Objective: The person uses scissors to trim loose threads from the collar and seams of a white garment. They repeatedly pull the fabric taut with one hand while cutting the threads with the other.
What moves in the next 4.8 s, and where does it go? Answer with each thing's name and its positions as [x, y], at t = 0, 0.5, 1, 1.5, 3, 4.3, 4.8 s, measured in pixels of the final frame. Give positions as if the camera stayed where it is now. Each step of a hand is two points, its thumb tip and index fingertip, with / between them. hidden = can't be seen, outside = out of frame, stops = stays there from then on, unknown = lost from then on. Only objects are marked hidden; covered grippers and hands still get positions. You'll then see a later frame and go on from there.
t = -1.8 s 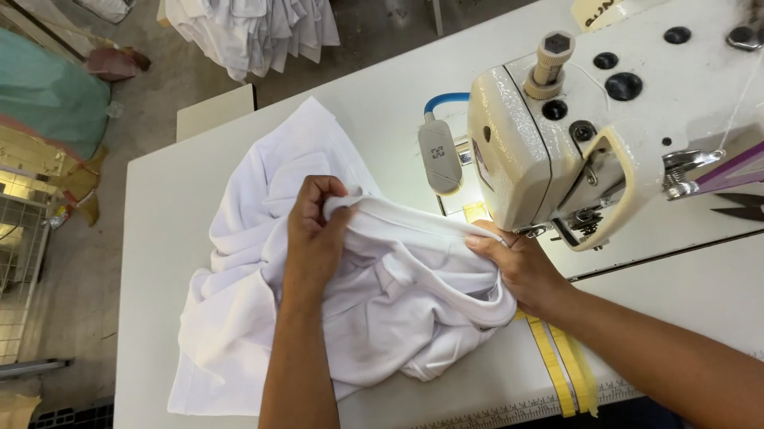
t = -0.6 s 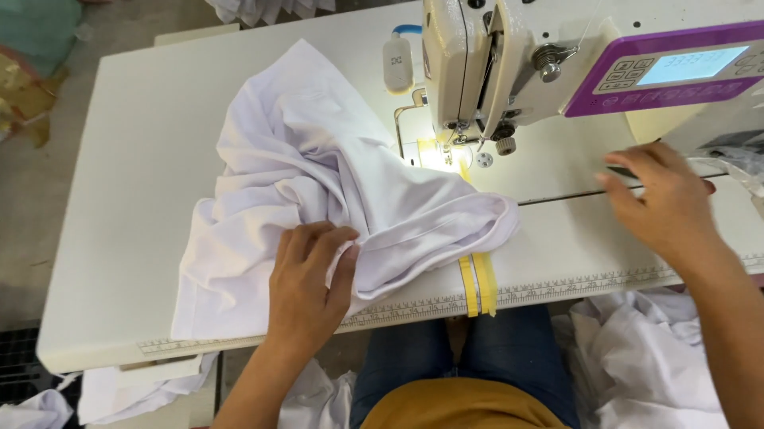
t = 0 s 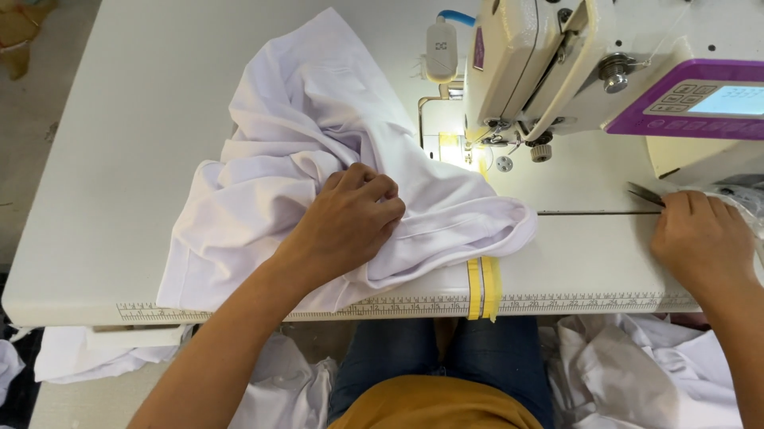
white T-shirt: [322, 173] [323, 165] [324, 175] [328, 176] [306, 254] [253, 108] [263, 101]
red-handled thread snips: [657, 199] [523, 268] [447, 246] [663, 192] [677, 203] [677, 203] [663, 205]
left hand: [393, 212]/[389, 216] [385, 212]/[375, 234] [420, 244]/[413, 259] [395, 235]/[394, 235] [408, 92]/[429, 124] [362, 131]/[375, 98] [407, 142]/[417, 122]
right hand: [675, 210]/[673, 207] [518, 286]/[512, 259] [445, 256]/[454, 247] [667, 213]/[675, 188] [465, 235]/[455, 226] [571, 224]/[577, 193] [679, 224]/[671, 198]

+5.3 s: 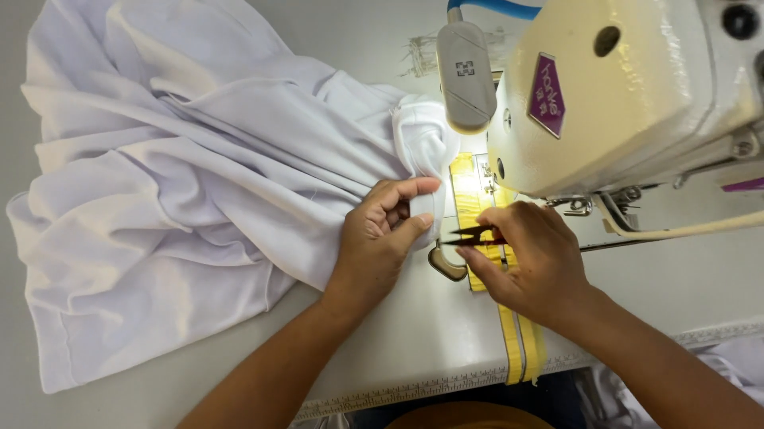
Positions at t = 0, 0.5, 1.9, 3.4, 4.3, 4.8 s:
white T-shirt: [209, 179] [221, 187] [219, 188] [225, 185] stops
left hand: [429, 214]/[434, 183] [434, 218]/[439, 187] [437, 225]/[436, 178] stops
right hand: [466, 248]/[477, 220] [468, 232]/[486, 211] [467, 231]/[486, 219] [465, 237]/[481, 220] [475, 235]/[489, 225] [475, 234]/[496, 224]

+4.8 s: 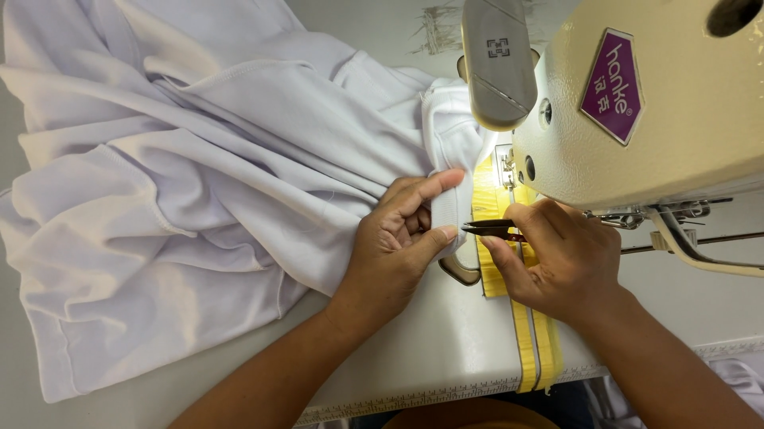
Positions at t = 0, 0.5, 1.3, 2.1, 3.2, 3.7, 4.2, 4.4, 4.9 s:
white T-shirt: [215, 176] [215, 176] [220, 176] [220, 175] [221, 175] [220, 176] [221, 179] [232, 185] [252, 179]
red-handled thread snips: [505, 230] [507, 227] [514, 286] [509, 229] [507, 231] [506, 231] [516, 289] [498, 304] [538, 245]
left hand: [454, 229]/[459, 172] [460, 229]/[465, 175] [454, 226]/[451, 159] [453, 238]/[454, 164] [448, 228]/[443, 156] [447, 227]/[441, 154] [433, 260]/[485, 212] [436, 300]/[484, 299] [457, 278]/[442, 276]
right hand: [490, 234]/[513, 223] [490, 236]/[500, 224] [481, 258]/[498, 251] [487, 235]/[506, 216] [493, 238]/[505, 229] [490, 241]/[501, 224] [480, 310]/[501, 239] [471, 289]/[454, 230] [520, 235]/[486, 230]

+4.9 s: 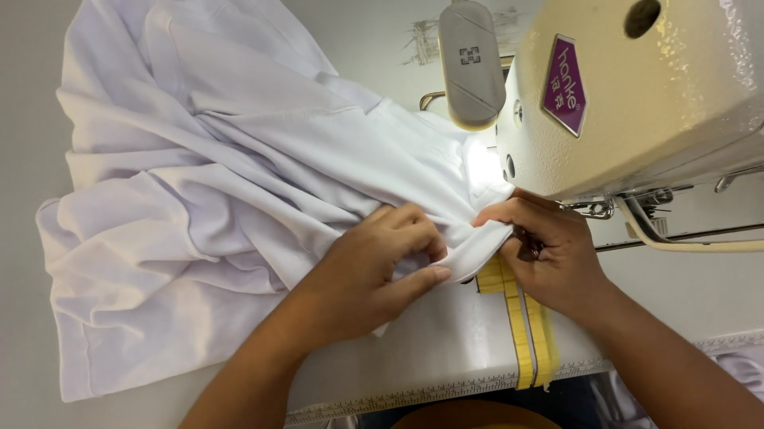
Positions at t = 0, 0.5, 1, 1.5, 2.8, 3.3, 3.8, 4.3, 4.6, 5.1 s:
red-handled thread snips: [529, 242] [524, 228] [524, 228] [514, 304] [484, 233] [492, 229] [487, 231] [488, 227] [485, 231] [483, 234]
left hand: [448, 273]/[435, 272] [408, 196]/[406, 210] [403, 194]/[419, 218] [419, 216]/[423, 207] [439, 236]/[451, 191] [441, 234]/[448, 189] [441, 234]/[448, 185] [439, 235]/[446, 185] [433, 229]/[438, 176] [426, 238]/[441, 179]
right hand: [513, 233]/[478, 228] [490, 218]/[494, 237] [491, 208]/[493, 238] [489, 266]/[493, 231] [474, 241]/[482, 223] [481, 235]/[486, 224] [474, 238]/[485, 223] [476, 232]/[489, 224] [473, 239]/[483, 226] [471, 241]/[483, 228]

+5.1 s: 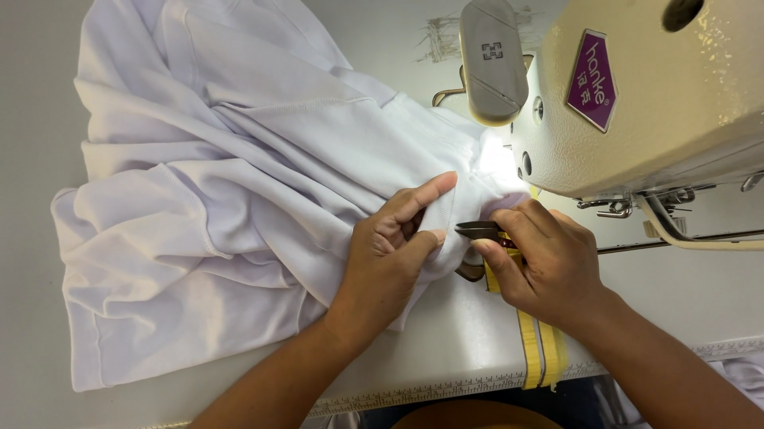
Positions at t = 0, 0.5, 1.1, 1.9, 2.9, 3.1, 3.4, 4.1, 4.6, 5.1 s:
white T-shirt: [259, 185] [258, 185] [257, 192] [272, 178] [269, 176] [268, 177] [270, 178] [270, 180] [269, 180] [278, 215]
red-handled thread snips: [494, 232] [497, 226] [513, 283] [539, 234] [479, 293] [482, 292] [486, 270] [504, 226] [496, 232] [538, 330]
left hand: [438, 235]/[453, 176] [447, 233]/[461, 182] [447, 275]/[498, 269] [438, 217]/[442, 243] [424, 210]/[431, 157] [432, 211]/[435, 161] [444, 221]/[450, 170] [445, 224]/[455, 174] [448, 229]/[459, 179] [452, 264]/[471, 216]
right hand: [482, 240]/[494, 227] [484, 233]/[495, 221] [469, 318]/[465, 226] [499, 224]/[500, 243] [491, 262]/[453, 226] [492, 260]/[456, 225] [459, 288]/[481, 224] [494, 238]/[495, 200] [489, 239]/[494, 223] [494, 346]/[505, 262]

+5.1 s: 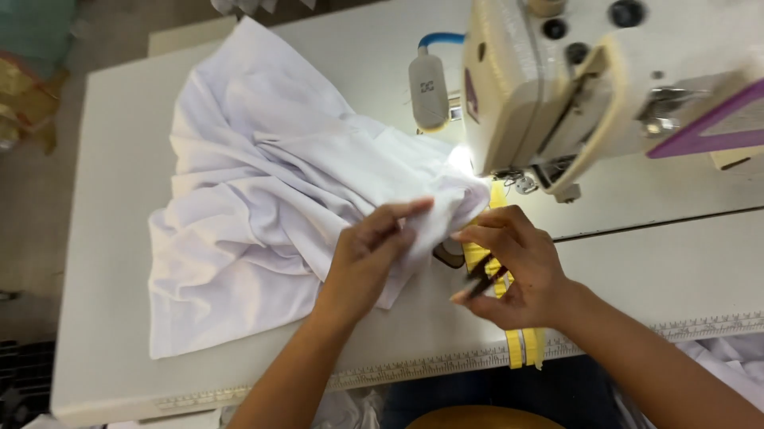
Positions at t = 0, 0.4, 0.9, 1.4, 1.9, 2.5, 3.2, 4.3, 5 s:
white T-shirt: [292, 197] [296, 241] [308, 230] [268, 176] [288, 303] [345, 336] [279, 233] [308, 191] [306, 194]
red-handled thread snips: [483, 279] [461, 279] [491, 237] [397, 263] [478, 256] [548, 233] [425, 288] [477, 208] [477, 206]
left hand: [415, 231]/[429, 197] [376, 335]/[394, 287] [365, 271]/[388, 264] [313, 240]/[320, 226] [84, 248]/[138, 272] [236, 310]/[259, 283] [357, 163]/[374, 139] [427, 190]/[411, 133] [428, 192]/[414, 136]
right hand: [452, 294]/[455, 229] [438, 287]/[436, 285] [463, 240]/[461, 247] [410, 257]/[399, 244] [442, 271]/[437, 288] [494, 231]/[486, 248] [440, 265]/[413, 237] [466, 217]/[480, 193] [467, 216]/[481, 194]

